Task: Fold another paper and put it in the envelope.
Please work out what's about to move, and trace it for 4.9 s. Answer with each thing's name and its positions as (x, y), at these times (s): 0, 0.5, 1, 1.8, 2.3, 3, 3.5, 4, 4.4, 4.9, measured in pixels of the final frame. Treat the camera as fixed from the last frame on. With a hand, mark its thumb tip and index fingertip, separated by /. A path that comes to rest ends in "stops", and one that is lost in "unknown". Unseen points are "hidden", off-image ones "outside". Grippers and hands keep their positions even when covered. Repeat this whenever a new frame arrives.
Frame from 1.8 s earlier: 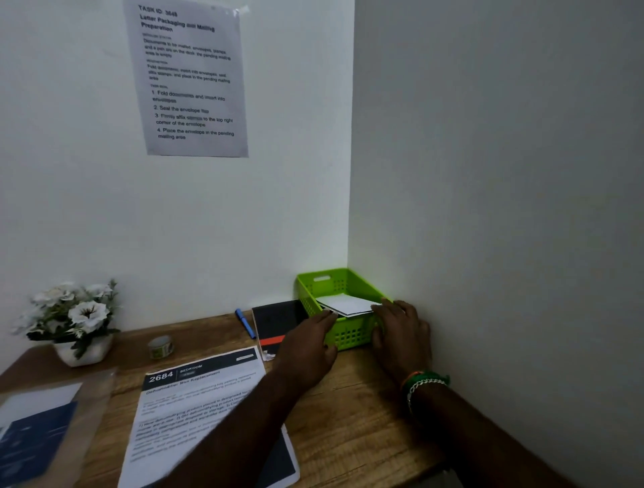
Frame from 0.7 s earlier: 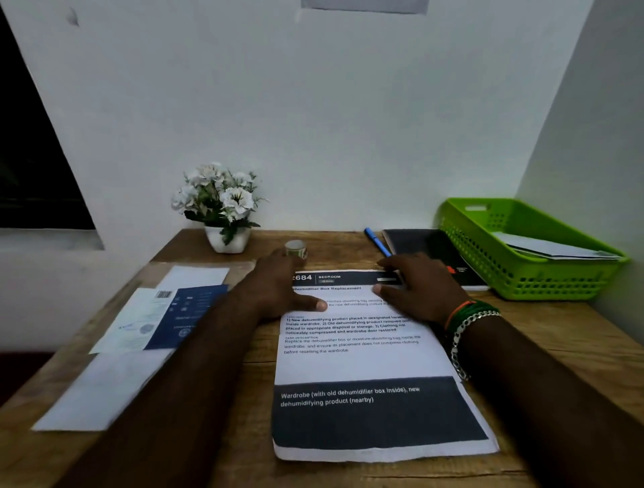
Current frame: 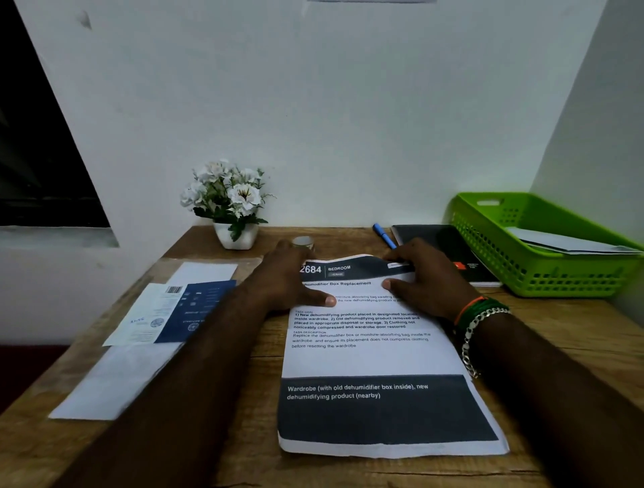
printed paper sheet: (372, 342) (363, 321) (366, 335) (364, 335) (366, 335) (367, 335) (358, 341) (371, 318) (367, 303) (367, 309)
left hand: (337, 307)/(318, 264) (301, 265)/(310, 258) (346, 291)/(322, 284) (339, 287)/(313, 289) (344, 284)/(314, 278) (335, 284)/(308, 267) (343, 282)/(340, 263) (318, 242)/(312, 248) (346, 246)/(327, 260) (342, 270)/(332, 247)
right hand: (385, 286)/(383, 263) (396, 270)/(392, 249) (389, 291)/(392, 290) (378, 289)/(374, 283) (376, 290)/(377, 283) (381, 291)/(386, 269) (383, 279)/(390, 273) (394, 255)/(400, 254) (398, 268)/(394, 266) (398, 281)/(394, 278)

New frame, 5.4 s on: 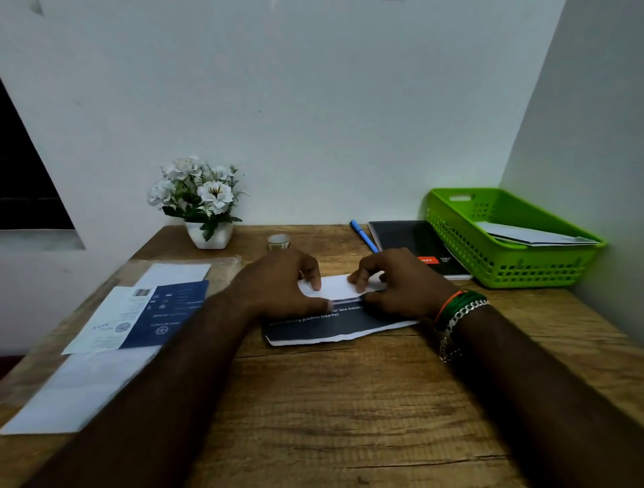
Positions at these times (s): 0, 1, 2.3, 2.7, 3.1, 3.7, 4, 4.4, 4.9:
printed paper sheet: (337, 308) (337, 306) (324, 304) (326, 306) (334, 294) (330, 278) (326, 277) (334, 283) (326, 284)
left hand: (335, 306)/(316, 290) (331, 300)/(327, 275) (306, 292)/(293, 278) (337, 255)/(331, 259) (300, 250)/(292, 252) (284, 235)/(277, 243) (314, 249)/(288, 258) (328, 294)/(316, 282) (325, 293)/(319, 276)
right hand: (367, 299)/(361, 293) (350, 287)/(346, 273) (342, 287)/(344, 270) (337, 261)/(342, 267) (359, 255)/(363, 258) (374, 248)/(378, 248) (367, 256)/(371, 257) (362, 293)/(357, 286) (329, 293)/(330, 274)

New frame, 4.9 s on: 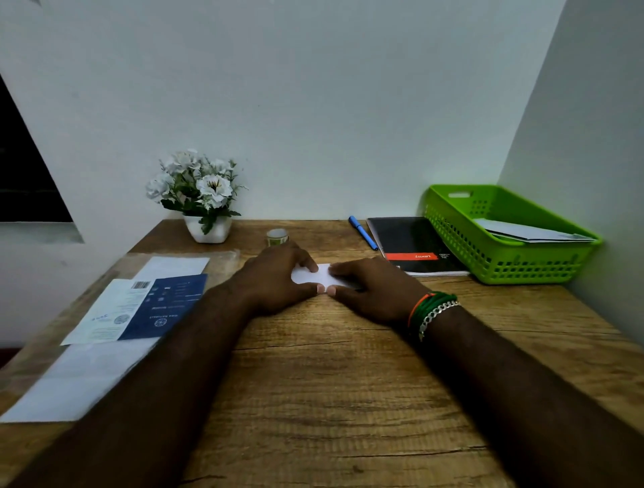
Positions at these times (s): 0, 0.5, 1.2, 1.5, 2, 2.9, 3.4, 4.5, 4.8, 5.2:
printed paper sheet: (324, 278) (330, 278) (321, 278) (322, 279) (320, 291) (321, 297) (317, 302) stops
white envelope: (111, 348) (111, 348) (111, 348) (111, 348) (111, 348) (111, 348) (103, 358) outside (127, 266) (236, 238)
left hand: (323, 287)/(317, 270) (329, 284)/(326, 267) (307, 273)/(278, 263) (322, 288)/(296, 266) (333, 255)/(327, 261) (302, 291)/(299, 293) (12, 371)/(57, 355) (37, 327)/outside (214, 261)/(169, 116) (258, 256)/(318, 185)
right hand: (327, 287)/(328, 268) (346, 280)/(351, 267) (348, 280)/(352, 267) (349, 281)/(352, 268) (339, 264)/(341, 267) (354, 291)/(352, 293) (137, 403)/(115, 386) outside (216, 236)/(241, 158) (339, 229)/(332, 226)

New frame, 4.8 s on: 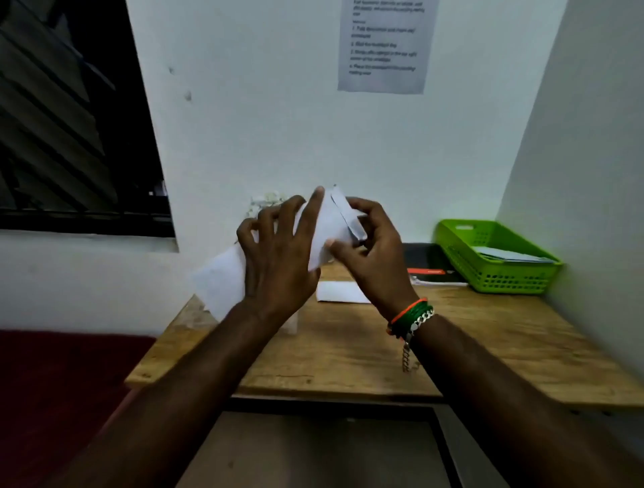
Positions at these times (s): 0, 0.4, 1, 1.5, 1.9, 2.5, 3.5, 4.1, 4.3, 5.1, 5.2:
printed paper sheet: (342, 292) (342, 292) (342, 292) (342, 292) (342, 292) (342, 292) (376, 291) (403, 249) (403, 257) (395, 265) (391, 264)
white envelope: (277, 257) (309, 251) (320, 266) (323, 265) (321, 264) (323, 270) (307, 266) (296, 259) (299, 261) (314, 267) (315, 268)
left hand: (317, 257)/(313, 190) (324, 261)/(365, 219) (339, 285)/(347, 227) (346, 283)/(348, 229) (347, 283)/(348, 231) (358, 291)/(358, 237) (346, 287)/(334, 236) (340, 278)/(320, 228) (341, 282)/(325, 230) (358, 290)/(345, 238) (359, 289)/(346, 238)
right hand: (331, 242)/(343, 208) (377, 246)/(373, 244) (383, 258)/(374, 258) (382, 257)/(378, 257) (381, 257)/(377, 260) (381, 270)/(374, 265) (388, 296)/(390, 286) (426, 251)/(426, 252) (423, 257)/(423, 256) (406, 253)/(403, 250) (399, 252)/(396, 250)

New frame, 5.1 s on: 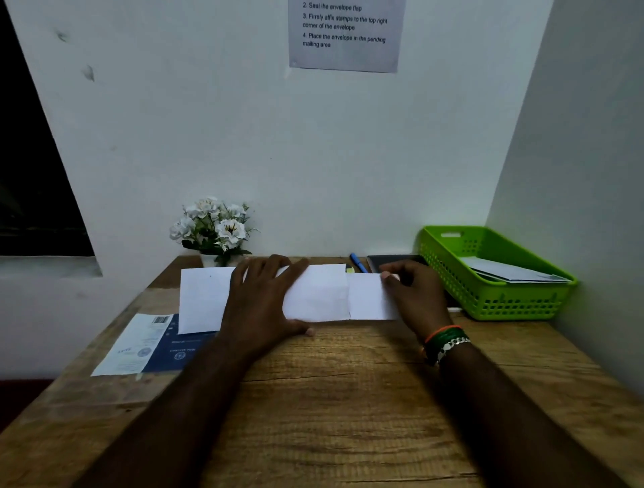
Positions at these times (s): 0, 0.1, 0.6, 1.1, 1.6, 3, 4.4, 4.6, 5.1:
printed paper sheet: (367, 296) (363, 296) (356, 289) hidden hidden hidden hidden hidden hidden
white envelope: (265, 297) (265, 297) (262, 296) (267, 302) (270, 302) (334, 277) (301, 325) stops
small roll of stamps: hidden hidden hidden hidden hidden hidden (285, 275) (297, 278) (331, 285)
left hand: (320, 330)/(303, 258) (321, 329)/(304, 258) (320, 323)/(301, 256) (326, 331)/(308, 261) (329, 327)/(314, 269) (329, 258)/(333, 256) (278, 294)/(270, 265) (288, 284)/(301, 252) (330, 304)/(333, 275)
right hand: (383, 275)/(379, 271) (373, 274)/(370, 271) (380, 275)/(379, 275) (352, 283)/(345, 275) (354, 279)/(354, 282) (321, 291)/(325, 275) (360, 297)/(362, 293) (353, 297)/(354, 295) (339, 292)/(342, 275)

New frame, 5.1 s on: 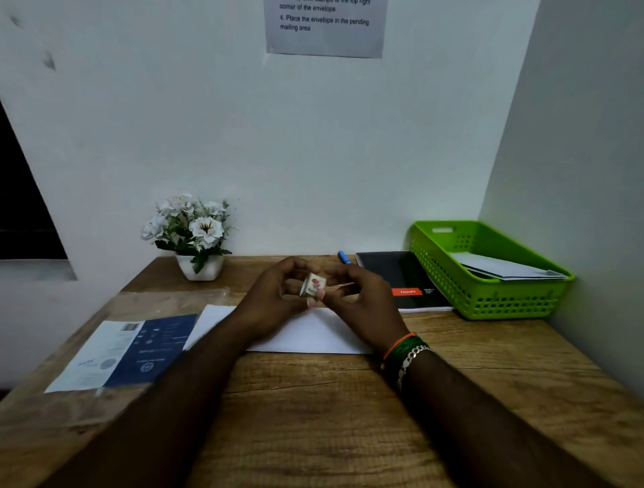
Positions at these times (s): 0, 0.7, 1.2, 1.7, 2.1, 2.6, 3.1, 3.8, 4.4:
white envelope: (284, 332) (284, 332) (284, 332) (284, 332) (284, 332) (277, 330) (275, 336) (275, 345) (274, 346)
small roll of stamps: (313, 286) (316, 287) (292, 274) (314, 287) (282, 265) (276, 276) stops
postage stamp: hidden hidden (305, 274) (327, 285) (336, 291) (360, 304) (360, 316) (355, 321) (354, 323)
left hand: (312, 306)/(315, 275) (318, 306)/(323, 274) (298, 288)/(298, 261) (316, 297)/(326, 274) (292, 273)/(290, 256) (351, 328)/(335, 311) (355, 347)/(339, 314) (357, 352)/(341, 318) (356, 353)/(340, 318)
right hand: (321, 293)/(325, 274) (327, 284)/(330, 283) (344, 273)/(344, 272) (333, 282)/(333, 286) (341, 284)/(339, 286) (361, 299)/(362, 297) (361, 312)/(361, 311) (356, 318)/(355, 315) (353, 321)/(355, 320)

